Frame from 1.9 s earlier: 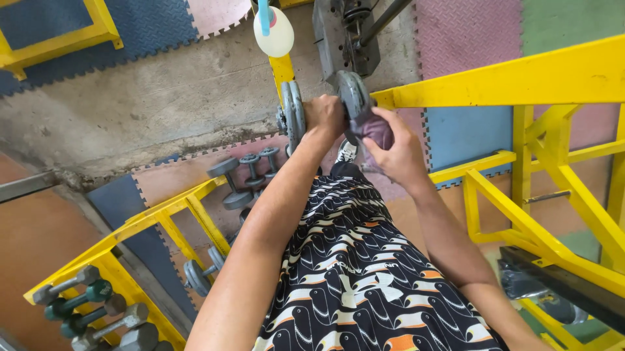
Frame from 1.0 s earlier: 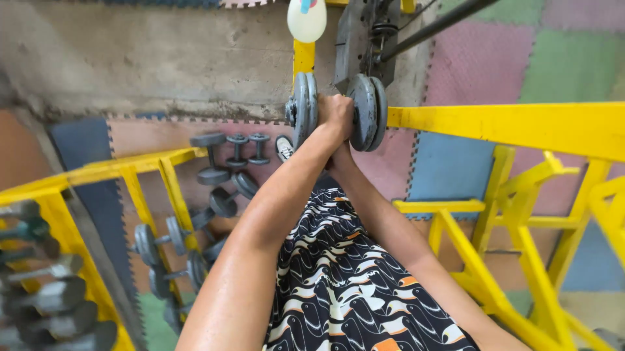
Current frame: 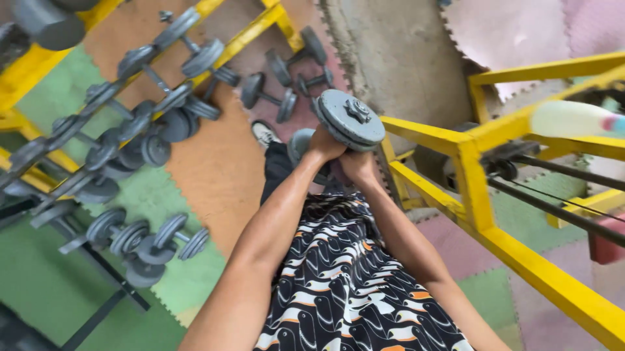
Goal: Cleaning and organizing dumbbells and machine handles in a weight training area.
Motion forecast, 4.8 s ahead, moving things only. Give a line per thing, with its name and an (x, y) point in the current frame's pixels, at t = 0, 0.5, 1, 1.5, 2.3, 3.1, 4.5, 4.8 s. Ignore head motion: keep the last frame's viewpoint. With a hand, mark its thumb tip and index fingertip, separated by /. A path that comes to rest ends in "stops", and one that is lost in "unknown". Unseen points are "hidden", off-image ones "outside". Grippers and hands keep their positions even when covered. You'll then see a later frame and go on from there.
large grey double-plate dumbbell: (332, 139) (249, 113) (250, 77) (234, 26) (231, 18) (231, 18) (219, 16) (219, 16)
purple cleaning cloth: (340, 175) (258, 142) (261, 96) (242, 37) (261, 21) (262, 24) (253, 134) (252, 148)
left hand: (352, 134)/(349, 125) (274, 110)/(269, 100) (270, 80)/(266, 72) (245, 23)/(245, 22) (235, 6)/(237, 7) (235, 26)/(232, 27) (239, 142)/(234, 139) (230, 160)/(227, 156)
right hand: (339, 148)/(341, 135) (252, 114)/(253, 101) (247, 75)/(249, 70) (231, 21)/(237, 19) (229, 16)/(235, 15) (234, 17)/(235, 3) (236, 127)/(238, 125) (235, 137)/(238, 134)

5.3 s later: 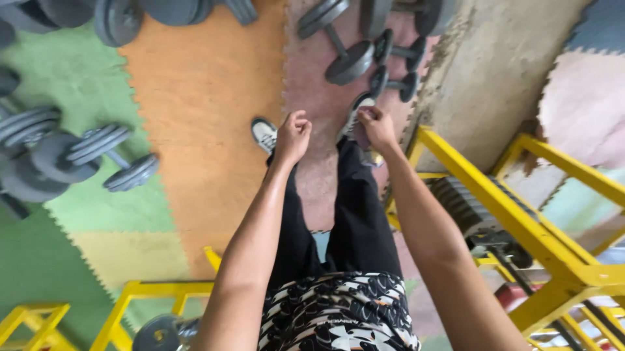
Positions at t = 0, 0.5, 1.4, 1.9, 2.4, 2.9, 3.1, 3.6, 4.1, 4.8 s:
purple cleaning cloth: (367, 144) (396, 131) (401, 130) (390, 141) (396, 154) (458, 216) (480, 258) outside outside outside
small grey plate dumbbell: (394, 84) (394, 84) (394, 84) (384, 96) (388, 104) (401, 160) (430, 202) (551, 282) (598, 326) (571, 297)
left hand: (309, 124)/(303, 114) (354, 124)/(347, 114) (396, 106)/(396, 84) (383, 104)/(388, 94) (398, 113)/(396, 104) (416, 175)/(413, 163) (451, 222)/(451, 208) (562, 315)/(562, 297) outside/(596, 341) (563, 320)/(566, 314)
right hand: (362, 112)/(361, 110) (383, 104)/(383, 100) (403, 108)/(403, 109) (393, 121)/(392, 122) (400, 134)/(398, 135) (496, 206)/(467, 186) (505, 259)/(490, 228) outside/(577, 338) outside outside

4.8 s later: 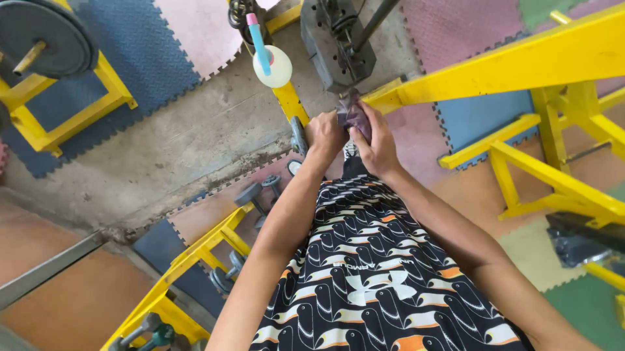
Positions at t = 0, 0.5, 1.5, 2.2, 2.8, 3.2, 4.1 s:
purple cleaning cloth: (355, 116) (340, 86) (364, 108) (338, 101) (309, 127) (325, 131) (352, 80)
left hand: (345, 125)/(338, 126) (337, 127)/(335, 125) (336, 124)/(333, 124) (331, 135)/(324, 110) (298, 124)/(294, 107) stops
right hand: (352, 123)/(361, 97) (338, 82)/(332, 81) (367, 110)/(361, 99) (346, 105)/(338, 88) (312, 144)/(314, 122) (303, 107)/(313, 117) (337, 119)/(347, 107)

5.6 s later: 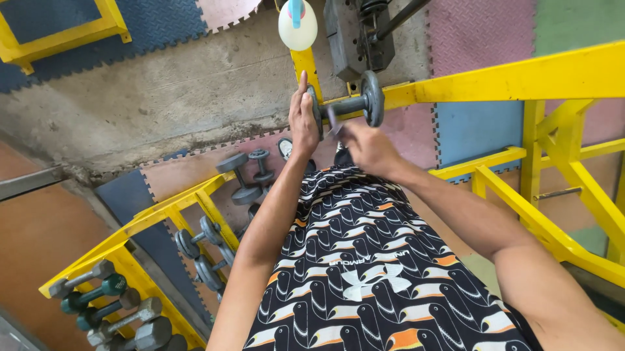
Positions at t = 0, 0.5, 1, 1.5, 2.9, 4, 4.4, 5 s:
purple cleaning cloth: (337, 127) (365, 69) (368, 70) (395, 91) (380, 67) (371, 70) (400, 91) (327, 160)
small grey plate dumbbell: (343, 106) (342, 104) (347, 105) (338, 99) (339, 106) (339, 108) (337, 107) (291, 199)
left hand: (306, 94)/(302, 72) (322, 118)/(319, 112) (334, 93)/(336, 83) (341, 88)/(344, 96) (354, 109)/(349, 108) (354, 113)/(348, 109) (349, 109)/(345, 105) (298, 183)/(291, 182)
right hand: (347, 139)/(340, 132) (366, 78)/(369, 60) (370, 80)/(375, 61) (406, 89)/(402, 83) (384, 73)/(382, 82) (386, 71)/(380, 71) (411, 78)/(402, 79) (319, 156)/(317, 150)

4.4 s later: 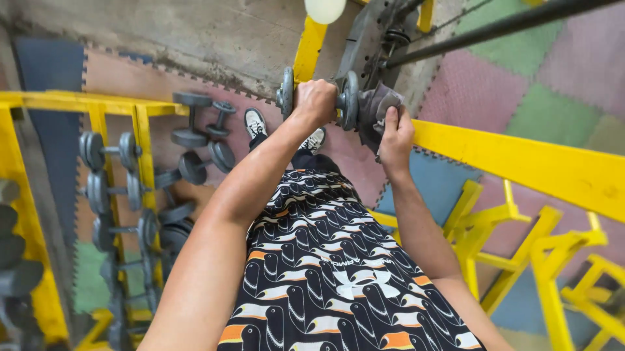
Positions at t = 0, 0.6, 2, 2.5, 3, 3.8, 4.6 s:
purple cleaning cloth: (378, 113) (283, 138) (87, 236) hidden hidden hidden outside
small grey plate dumbbell: (318, 98) (225, 160) (78, 242) (39, 229) outside outside outside
left hand: (328, 107)/(326, 101) (243, 145)/(237, 142) (79, 224)/(88, 214) (38, 225)/(49, 217) outside outside outside
right hand: (392, 107)/(385, 105) (277, 129)/(278, 124) (88, 244)/(87, 232) (51, 225)/(56, 213) outside outside outside

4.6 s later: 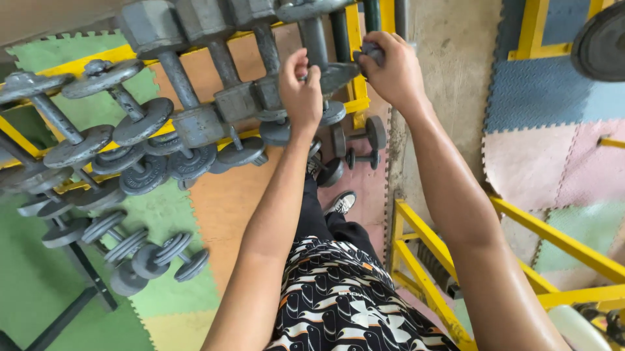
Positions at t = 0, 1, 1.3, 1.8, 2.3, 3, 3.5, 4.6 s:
purple cleaning cloth: (370, 54) (350, 186) (345, 171) (347, 204) (391, 268) outside outside outside
small grey plate dumbbell: (362, 159) (362, 159) (362, 165) (367, 194) (431, 258) (498, 343) outside outside
left hand: (317, 67)/(306, 50) (354, 179)/(355, 176) (348, 183)/(348, 179) (356, 189)/(356, 186) (418, 252)/(412, 247) (474, 310)/(472, 306) outside outside
right hand: (362, 58)/(369, 39) (362, 172)/(361, 175) (358, 163)/(357, 163) (359, 193)/(359, 193) (412, 249)/(412, 242) (483, 348)/(481, 337) outside outside

